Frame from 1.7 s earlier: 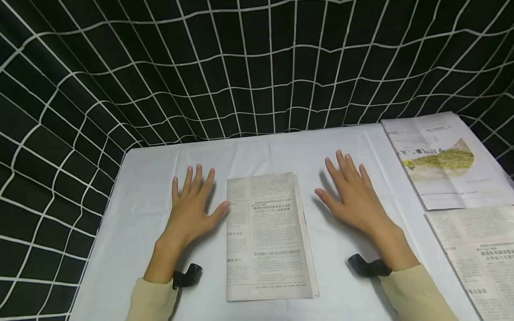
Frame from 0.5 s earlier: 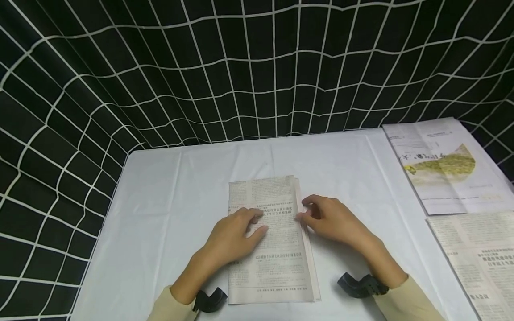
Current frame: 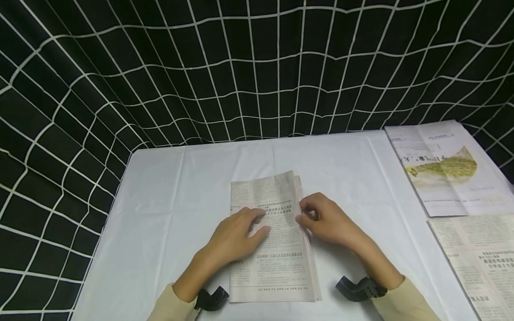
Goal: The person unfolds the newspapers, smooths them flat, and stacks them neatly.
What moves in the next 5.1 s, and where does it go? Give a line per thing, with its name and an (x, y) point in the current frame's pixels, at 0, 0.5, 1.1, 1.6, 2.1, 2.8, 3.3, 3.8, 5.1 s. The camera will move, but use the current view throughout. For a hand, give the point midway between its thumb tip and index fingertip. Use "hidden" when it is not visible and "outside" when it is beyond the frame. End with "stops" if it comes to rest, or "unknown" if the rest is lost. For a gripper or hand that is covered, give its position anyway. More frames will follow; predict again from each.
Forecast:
newspaper with red masthead and colour pages: (271, 238) (271, 236) (268, 238) (266, 239) (265, 240) (267, 244) (269, 247) (276, 248) (275, 251)
left hand: (277, 215) (281, 213) (287, 211) (285, 212) (285, 219) (238, 227) (213, 232) (215, 239) (209, 235)
right hand: (305, 210) (298, 207) (291, 210) (285, 216) (287, 218) (317, 223) (340, 223) (352, 221) (351, 225)

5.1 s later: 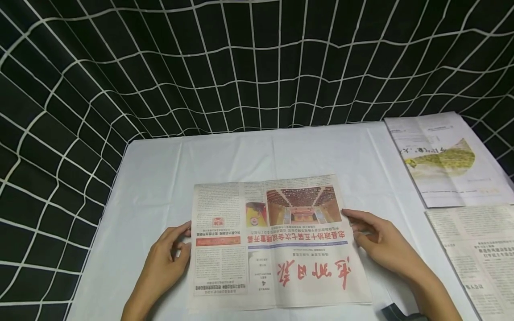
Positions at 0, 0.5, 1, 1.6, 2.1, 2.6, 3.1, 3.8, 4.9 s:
newspaper with red masthead and colour pages: (275, 243) (275, 243) (276, 245) (276, 245) (277, 246) (277, 246) (280, 246) (279, 250) (280, 211)
left hand: (208, 227) (214, 228) (216, 230) (215, 233) (214, 233) (214, 233) (214, 234) (221, 235) (213, 189)
right hand: (350, 217) (349, 215) (347, 216) (346, 216) (350, 215) (348, 220) (349, 221) (355, 211) (358, 171)

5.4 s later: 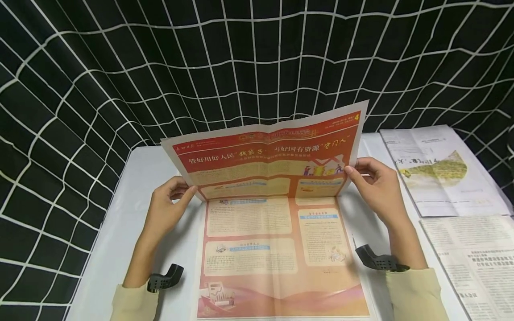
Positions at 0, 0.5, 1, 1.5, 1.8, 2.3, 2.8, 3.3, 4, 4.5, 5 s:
newspaper with red masthead and colour pages: (271, 207) (271, 204) (272, 204) (273, 205) (274, 211) (275, 222) (275, 225) (276, 225) (275, 226) (280, 227) (288, 226)
left hand: (213, 184) (220, 185) (221, 186) (218, 184) (219, 186) (222, 192) (221, 196) (222, 198) (225, 204) (238, 210) (251, 211)
right hand: (349, 167) (345, 172) (343, 174) (342, 179) (343, 184) (342, 191) (342, 192) (342, 187) (314, 189) (279, 207) (267, 207)

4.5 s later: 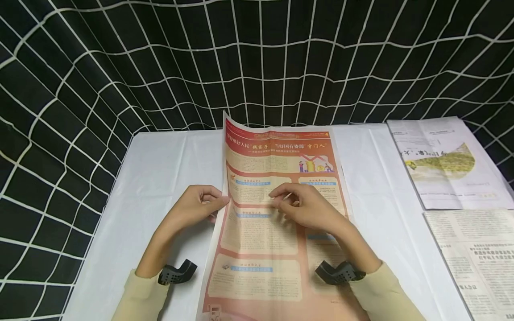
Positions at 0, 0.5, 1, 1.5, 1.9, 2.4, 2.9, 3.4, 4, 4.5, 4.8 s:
newspaper with red masthead and colour pages: (283, 217) (290, 217) (296, 217) (295, 217) (295, 219) (287, 219) (270, 218) (270, 218) (270, 220) (276, 217) (276, 217)
left hand: (241, 199) (254, 201) (263, 204) (265, 204) (266, 205) (257, 199) (226, 202) (212, 208) (192, 207) (171, 209) (156, 207)
right hand: (282, 197) (270, 197) (261, 204) (259, 207) (264, 207) (272, 204) (304, 199) (336, 200) (363, 192) (390, 190) (397, 195)

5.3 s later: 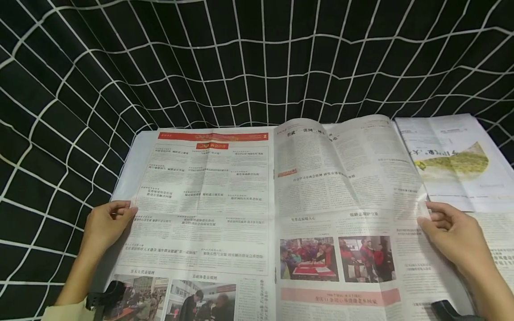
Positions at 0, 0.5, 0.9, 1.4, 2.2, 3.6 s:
newspaper with red masthead and colour pages: (275, 218) (273, 219) (269, 221) (266, 222) stops
folded black-and-white text newspaper: (496, 245) (496, 245) (496, 245) (496, 245) (496, 245) (490, 265)
left hand: (155, 203) (145, 205) (145, 209) (145, 211) (146, 207) (170, 200)
right hand: (418, 207) (433, 207) (427, 211) (424, 216) (424, 217) (494, 217)

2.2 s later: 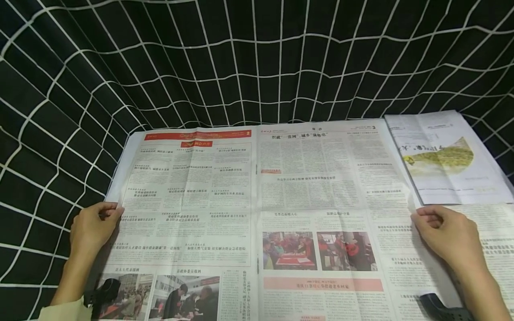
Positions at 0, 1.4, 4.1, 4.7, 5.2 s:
folded black-and-white text newspaper: (494, 244) (474, 255) (421, 238) (372, 252) (346, 252)
left hand: (142, 205) (166, 197) (195, 202) (211, 202) (269, 214)
right hand: (413, 211) (479, 210) (437, 186) (393, 216) (369, 220)

